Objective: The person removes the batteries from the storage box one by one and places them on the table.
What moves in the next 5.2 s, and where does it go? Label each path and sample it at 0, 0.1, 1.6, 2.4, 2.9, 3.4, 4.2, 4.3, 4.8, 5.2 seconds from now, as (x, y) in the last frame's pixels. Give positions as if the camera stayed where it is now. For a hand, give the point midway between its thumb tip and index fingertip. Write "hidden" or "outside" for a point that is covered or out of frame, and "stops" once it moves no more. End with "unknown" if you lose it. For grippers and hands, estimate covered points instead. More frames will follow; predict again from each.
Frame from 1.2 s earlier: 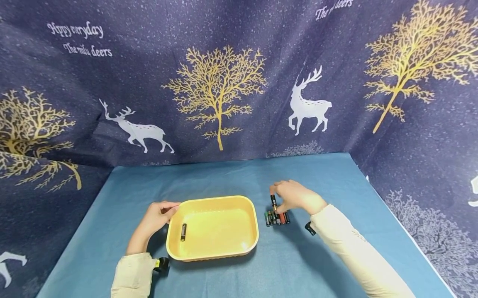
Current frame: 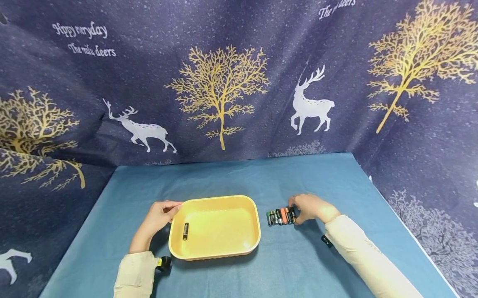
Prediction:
black battery: (185, 231) (185, 231) (185, 231) (185, 231) (185, 231) (185, 231) (186, 231) (187, 231) (191, 231) (196, 228)
right hand: (292, 217) (292, 217) (249, 188) (197, 202) (185, 217) (184, 232) (181, 233) (181, 233) (185, 234) (192, 233)

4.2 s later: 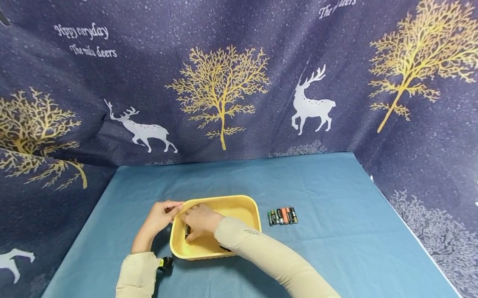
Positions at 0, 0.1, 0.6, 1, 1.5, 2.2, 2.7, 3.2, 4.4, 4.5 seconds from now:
black battery: (187, 231) (188, 231) (192, 231) (197, 228) (204, 223) (218, 215) (230, 209) (243, 204) (283, 206) (286, 206)
right hand: (182, 233) (182, 233) (186, 234) (193, 233) (203, 228) (216, 218) (228, 212) (240, 207) (282, 208) (285, 208)

